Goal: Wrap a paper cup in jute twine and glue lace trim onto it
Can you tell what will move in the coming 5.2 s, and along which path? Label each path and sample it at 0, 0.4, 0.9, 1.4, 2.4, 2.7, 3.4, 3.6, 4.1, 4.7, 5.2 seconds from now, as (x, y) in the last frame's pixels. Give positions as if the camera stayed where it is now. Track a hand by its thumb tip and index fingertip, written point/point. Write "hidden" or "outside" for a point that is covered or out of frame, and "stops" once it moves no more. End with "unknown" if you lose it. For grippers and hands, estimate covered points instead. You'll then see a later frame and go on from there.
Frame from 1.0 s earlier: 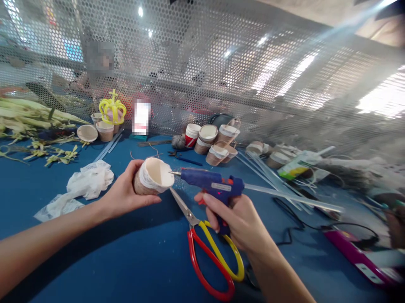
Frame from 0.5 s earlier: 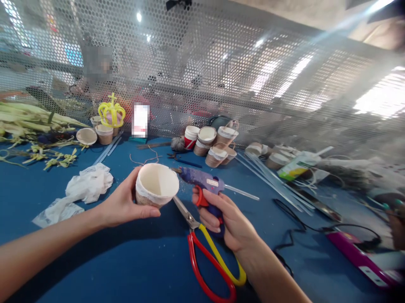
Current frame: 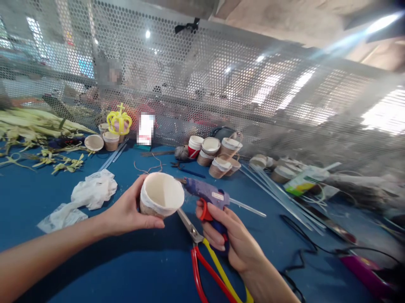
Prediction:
twine-wrapped paper cup with lace trim: (161, 195) (160, 195) (159, 195) (160, 204) (161, 181) (157, 193) (154, 200) (155, 199) (156, 203) stops
blue hot glue gun: (209, 196) (212, 196) (211, 201) (215, 203) (233, 186) (221, 194) (205, 200) (208, 204) (209, 204) (209, 209) (208, 209)
left hand: (164, 224)/(160, 181) (164, 219)/(160, 181) (163, 214)/(159, 184) (160, 228)/(163, 192) (159, 203)/(162, 169) (161, 219)/(163, 182) (160, 227)/(158, 187) (160, 224)/(157, 187) (159, 228)/(158, 192) (161, 230)/(158, 194) (162, 231)/(160, 194)
right hand: (204, 203)/(199, 210) (204, 202)/(198, 214) (199, 211)/(211, 233) (204, 212)/(213, 229) (220, 195)/(217, 205) (213, 202)/(205, 211) (199, 208)/(195, 223) (195, 212)/(199, 238) (197, 212)/(200, 228) (197, 217)/(195, 213) (196, 217)/(194, 216)

